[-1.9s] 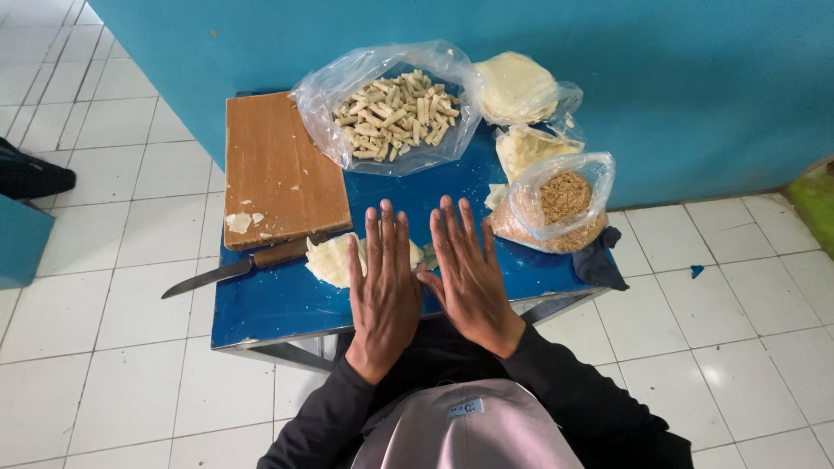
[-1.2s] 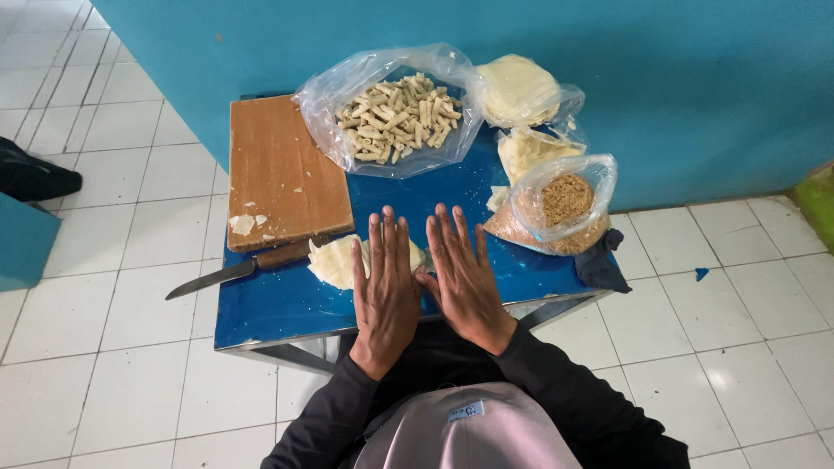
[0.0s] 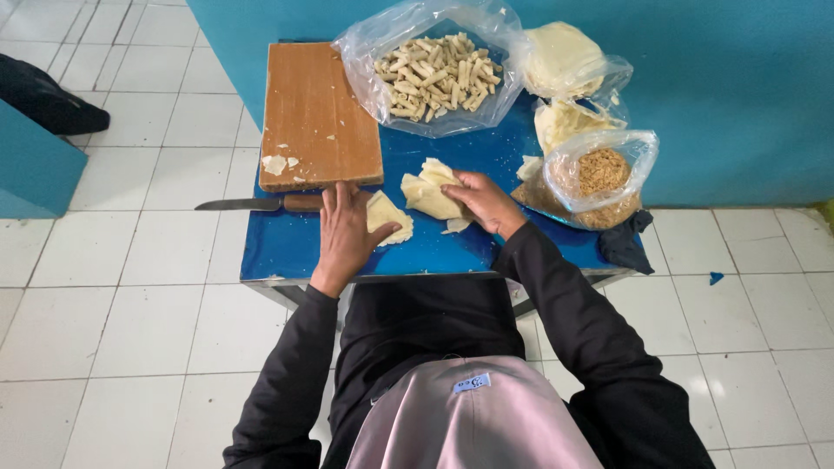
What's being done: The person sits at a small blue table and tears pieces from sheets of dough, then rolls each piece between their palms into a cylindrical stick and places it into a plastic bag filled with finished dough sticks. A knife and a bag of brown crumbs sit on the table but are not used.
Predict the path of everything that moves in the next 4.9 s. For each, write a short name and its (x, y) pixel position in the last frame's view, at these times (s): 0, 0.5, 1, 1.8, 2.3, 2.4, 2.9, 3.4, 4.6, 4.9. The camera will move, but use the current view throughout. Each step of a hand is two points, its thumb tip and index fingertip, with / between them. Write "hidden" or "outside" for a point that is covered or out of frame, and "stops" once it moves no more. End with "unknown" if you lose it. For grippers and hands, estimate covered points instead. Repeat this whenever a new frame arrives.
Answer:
stack of pale dough sheets: (384, 218) (384, 230) (341, 222) (406, 197) (375, 221) (346, 211) (370, 222) (382, 223) (392, 220) (390, 224)
left hand: (398, 225)/(369, 192) (404, 239)/(376, 189) (353, 215)/(337, 202) (401, 219)/(379, 176) (377, 230)/(356, 192) (347, 226)/(336, 189) (367, 231)/(369, 197) (372, 233)/(367, 222) (397, 221)/(384, 215) (382, 220)/(371, 215)
right hand: (445, 188)/(436, 181) (431, 185)/(420, 174) (383, 239)/(385, 212) (435, 197)/(427, 179) (409, 226)/(403, 216) (398, 225)/(395, 215) (399, 221)/(393, 199) (396, 218)/(397, 215) (415, 217)/(412, 219) (443, 201)/(436, 200)

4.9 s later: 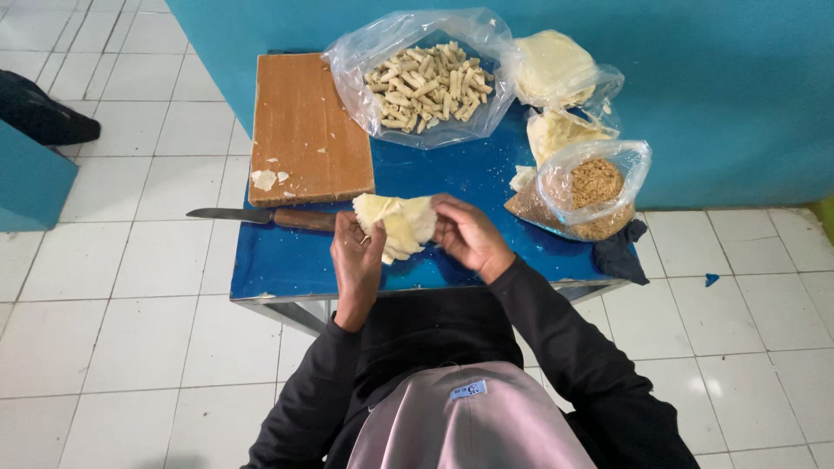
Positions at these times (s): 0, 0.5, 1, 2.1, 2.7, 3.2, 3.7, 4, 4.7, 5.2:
stack of pale dough sheets: (388, 224) (389, 225) (367, 233) stops
small thin dough piece: (420, 215) (444, 195) (439, 213) (418, 216) (447, 211) (435, 219) (434, 217) (431, 213) (428, 216) (440, 211)
left hand: (380, 221)/(368, 217) (390, 219)/(380, 198) (426, 216)/(422, 223) (396, 212)/(391, 191) (449, 211)/(447, 185) (416, 231)/(424, 193) (405, 231)/(413, 188) (419, 246)/(429, 214) (451, 251)/(433, 220) (453, 236)/(434, 211)
right hand: (442, 201)/(434, 201) (463, 183)/(462, 184) (461, 202)/(458, 203) (421, 265)/(418, 259) (567, 136)/(561, 139) (566, 141)/(542, 140) (575, 145)/(548, 145) (475, 204)/(449, 200) (454, 208)/(429, 189) (566, 144)/(564, 144)

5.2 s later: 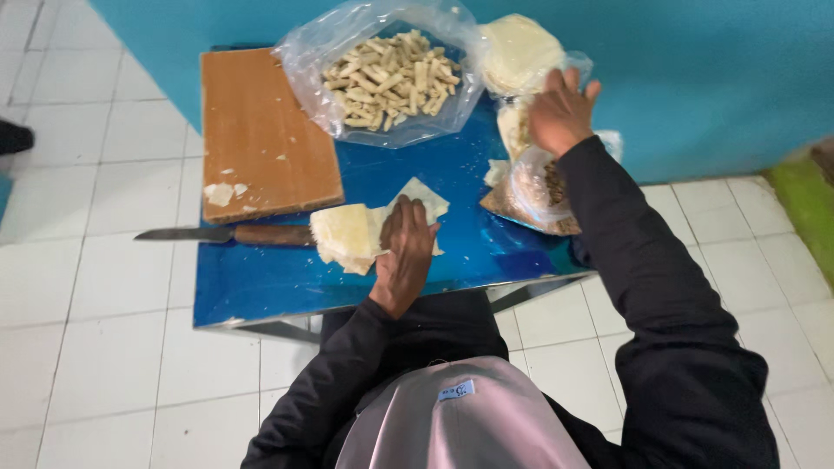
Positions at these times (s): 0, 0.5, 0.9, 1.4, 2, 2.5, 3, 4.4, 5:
left hand: (437, 226)/(415, 202) (433, 226)/(408, 202) (432, 220)/(410, 199) (402, 219)/(399, 199) (393, 197)/(400, 176) (389, 204)/(387, 193) (394, 197)/(395, 185) (402, 194)/(406, 190) (407, 196)/(409, 196)
right hand: (543, 123)/(541, 123) (481, 170)/(453, 171) (444, 188)/(429, 170) (576, 161)/(575, 165) (451, 185)/(451, 183) (452, 216)/(426, 197) (447, 197)/(450, 191) (426, 197)/(422, 189) (427, 202)/(427, 195)

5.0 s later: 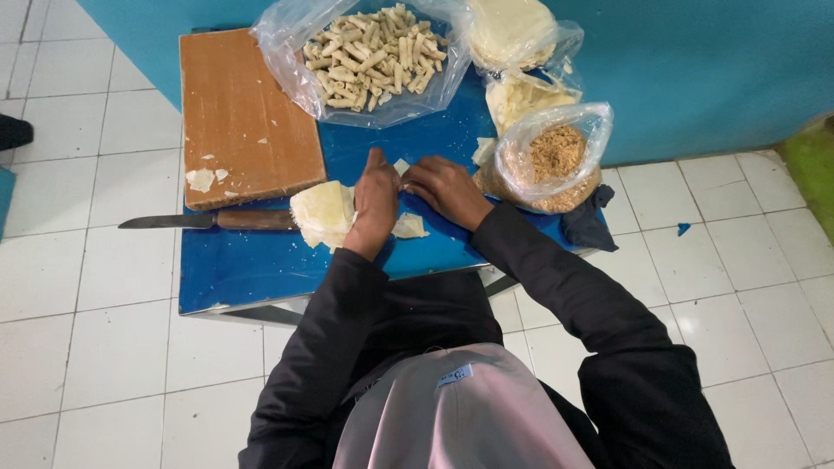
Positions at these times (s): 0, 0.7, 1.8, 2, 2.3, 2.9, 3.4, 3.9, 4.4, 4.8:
small stack of pale dough sheets: hidden hidden hidden hidden hidden hidden (358, 182) (372, 180) (372, 180) (377, 186)
small thin dough piece: (401, 175) (403, 171) (385, 168) (369, 127) (369, 127) (369, 127) (369, 127) (374, 127) hidden hidden
left hand: (392, 182)/(395, 183) (395, 181)/(396, 178) (289, 248)/(279, 231) (297, 237)/(295, 220) (313, 223)/(313, 211) (348, 210)/(319, 190) (310, 215)/(281, 190) (338, 199)/(332, 188) (377, 242)/(363, 201) (351, 234)/(336, 195)
right hand: (411, 189)/(412, 182) (413, 180)/(409, 173) (400, 168)/(381, 137) (385, 85)/(382, 69) (335, 220)/(332, 195) (351, 208)/(359, 189) (379, 172)/(373, 175) (370, 138)/(373, 111) (393, 166)/(402, 141) (381, 188)/(391, 158)

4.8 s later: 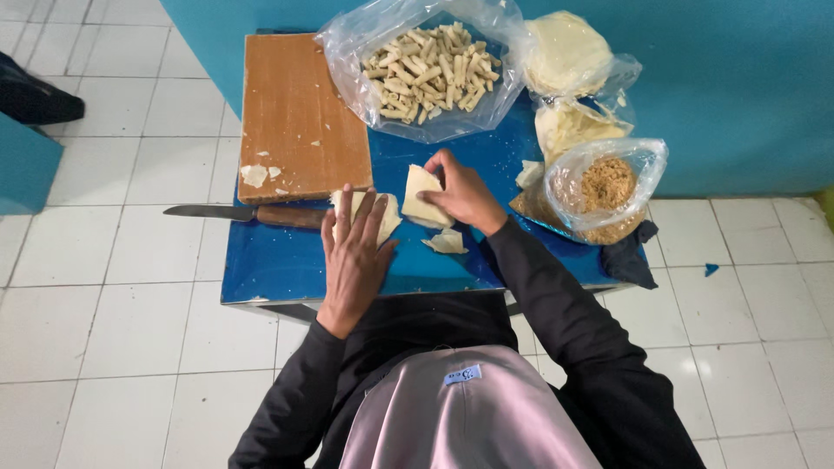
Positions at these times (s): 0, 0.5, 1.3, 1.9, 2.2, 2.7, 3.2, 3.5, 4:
stack of pale dough sheets: (370, 216) (362, 215) (365, 216) (364, 222) (366, 225) (360, 219) (318, 198) (361, 199) (355, 220)
small stack of pale dough sheets: (425, 198) (353, 198) (415, 167) (444, 201) (391, 185) (414, 192) (372, 179) (448, 206) (432, 199)
left hand: (388, 240)/(379, 202) (339, 199)/(351, 186) (359, 211)/(355, 198) (360, 224)/(353, 201) (352, 210)/(353, 200) (343, 210)/(329, 187) (305, 206)/(280, 179) (344, 221)/(332, 194) (407, 234)/(411, 213)
right hand: (418, 197)/(431, 169) (376, 201)/(368, 168) (439, 164)/(434, 163) (368, 226)/(370, 194) (397, 185)/(402, 173) (420, 189)/(424, 167) (383, 173)/(375, 160) (373, 191)/(371, 164) (430, 218)/(434, 203)

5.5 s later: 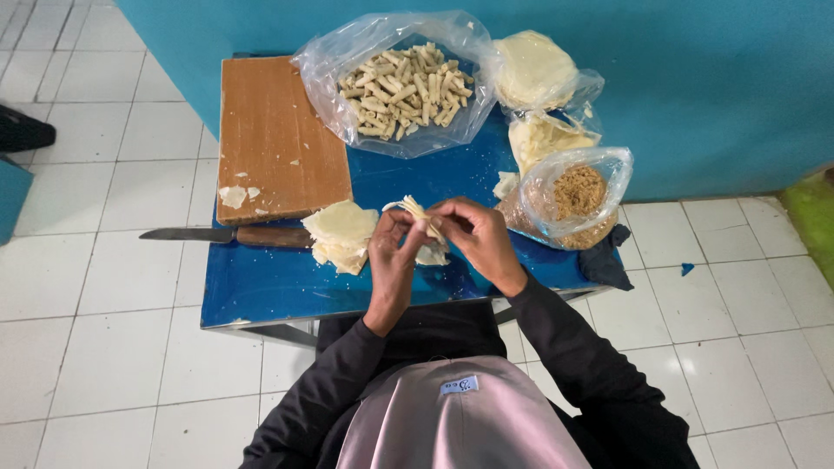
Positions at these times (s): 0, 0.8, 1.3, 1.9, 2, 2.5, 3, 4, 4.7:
small stack of pale dough sheets: (420, 220) (421, 226) (394, 235) (370, 227) stops
small thin dough piece: hidden hidden (438, 191) (437, 224) (437, 224) (428, 219) (421, 223) (442, 217) (427, 217)
left hand: (420, 221)/(419, 221) (422, 227)/(419, 226) (389, 238)/(378, 217) (408, 249)/(408, 227) (419, 235)/(411, 225) (408, 234)/(404, 222) (408, 237)/(395, 224) (430, 212)/(427, 203) (423, 227)/(416, 199)
right hand: (435, 220)/(432, 218) (445, 219)/(442, 222) (445, 211)/(442, 204) (553, 143)/(542, 141) (555, 143)/(541, 146) (538, 173)/(498, 158) (446, 210)/(422, 189) (553, 206)/(554, 204) (436, 228)/(426, 223)

